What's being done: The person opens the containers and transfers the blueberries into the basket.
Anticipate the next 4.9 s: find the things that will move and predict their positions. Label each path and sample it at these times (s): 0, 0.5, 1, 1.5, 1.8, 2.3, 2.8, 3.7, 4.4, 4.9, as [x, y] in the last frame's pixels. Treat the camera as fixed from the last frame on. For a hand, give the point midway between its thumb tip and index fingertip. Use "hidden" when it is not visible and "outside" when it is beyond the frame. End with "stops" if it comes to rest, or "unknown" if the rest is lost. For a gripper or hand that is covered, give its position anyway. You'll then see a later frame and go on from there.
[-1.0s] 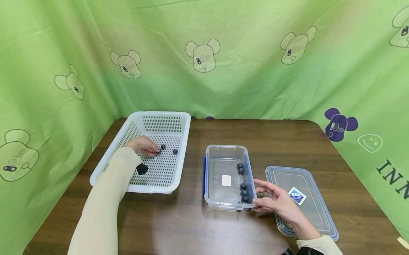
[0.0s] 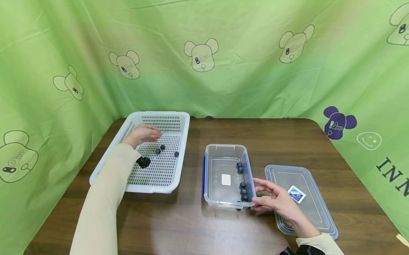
blueberry: [243, 185] [243, 185] [243, 185] [243, 185] [243, 185] [243, 186] [242, 187] [241, 167] [221, 136] [186, 126]
left hand: [172, 133] [196, 126] [230, 146] [246, 171] [249, 177] [254, 184] [253, 186] [252, 166] [231, 133] [195, 126]

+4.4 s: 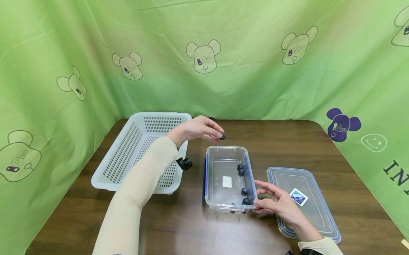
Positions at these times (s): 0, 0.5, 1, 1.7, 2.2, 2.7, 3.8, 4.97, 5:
blueberry: [222, 137] [188, 127] [167, 140] [154, 150] stops
left hand: [232, 134] [197, 127] [177, 140] [165, 150] [164, 154] [164, 141] [231, 143] [256, 191] [256, 191]

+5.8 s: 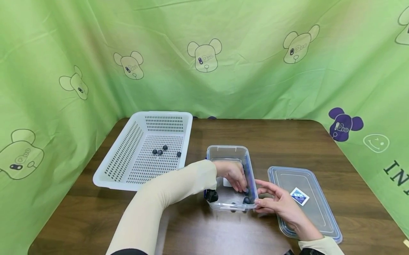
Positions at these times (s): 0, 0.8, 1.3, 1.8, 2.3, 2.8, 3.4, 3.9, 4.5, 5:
blueberry: [246, 191] [239, 157] [207, 131] [178, 128] [158, 138] [150, 148] stops
left hand: [257, 191] [249, 155] [216, 130] [188, 127] [170, 137] [161, 147] [161, 145] [179, 125] [219, 137] [240, 167]

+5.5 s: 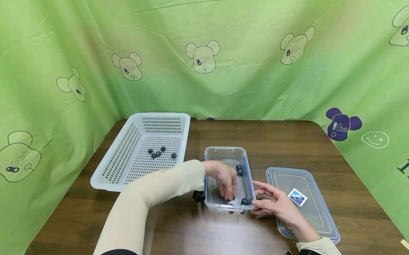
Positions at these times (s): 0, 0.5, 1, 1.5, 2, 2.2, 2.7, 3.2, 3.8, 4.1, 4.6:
blueberry: [231, 208] [231, 207] [234, 205] [239, 191] [228, 166] [216, 155] [185, 135] [163, 138] [156, 148] stops
left hand: [242, 198] [242, 205] [244, 204] [248, 191] [236, 167] [225, 156] [193, 138] [173, 139] [167, 150] [166, 150] [170, 142]

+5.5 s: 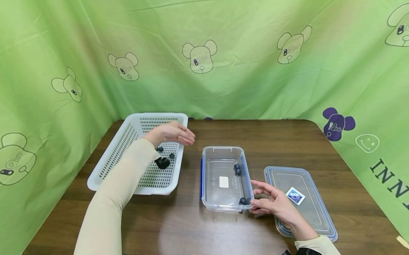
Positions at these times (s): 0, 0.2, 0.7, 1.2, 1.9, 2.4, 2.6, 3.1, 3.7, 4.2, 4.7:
blueberry: [242, 201] [242, 201] [242, 201] [242, 201] [242, 203] [241, 204] [242, 204] [243, 201] [235, 175] [213, 151] [191, 141]
left hand: [203, 138] [213, 143] [234, 160] [246, 184] [253, 201] [252, 205] [252, 205] [253, 201] [244, 175] [222, 152] [201, 142]

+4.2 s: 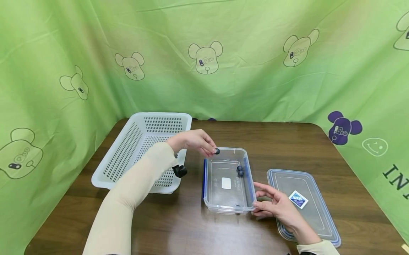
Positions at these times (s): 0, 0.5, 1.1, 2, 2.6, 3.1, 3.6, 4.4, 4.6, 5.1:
blueberry: [217, 151] [194, 141] [176, 137] [153, 147] stops
left hand: [226, 153] [204, 142] [186, 138] [164, 149] [165, 150] [170, 142] [190, 133] [222, 148] [229, 155] [243, 178]

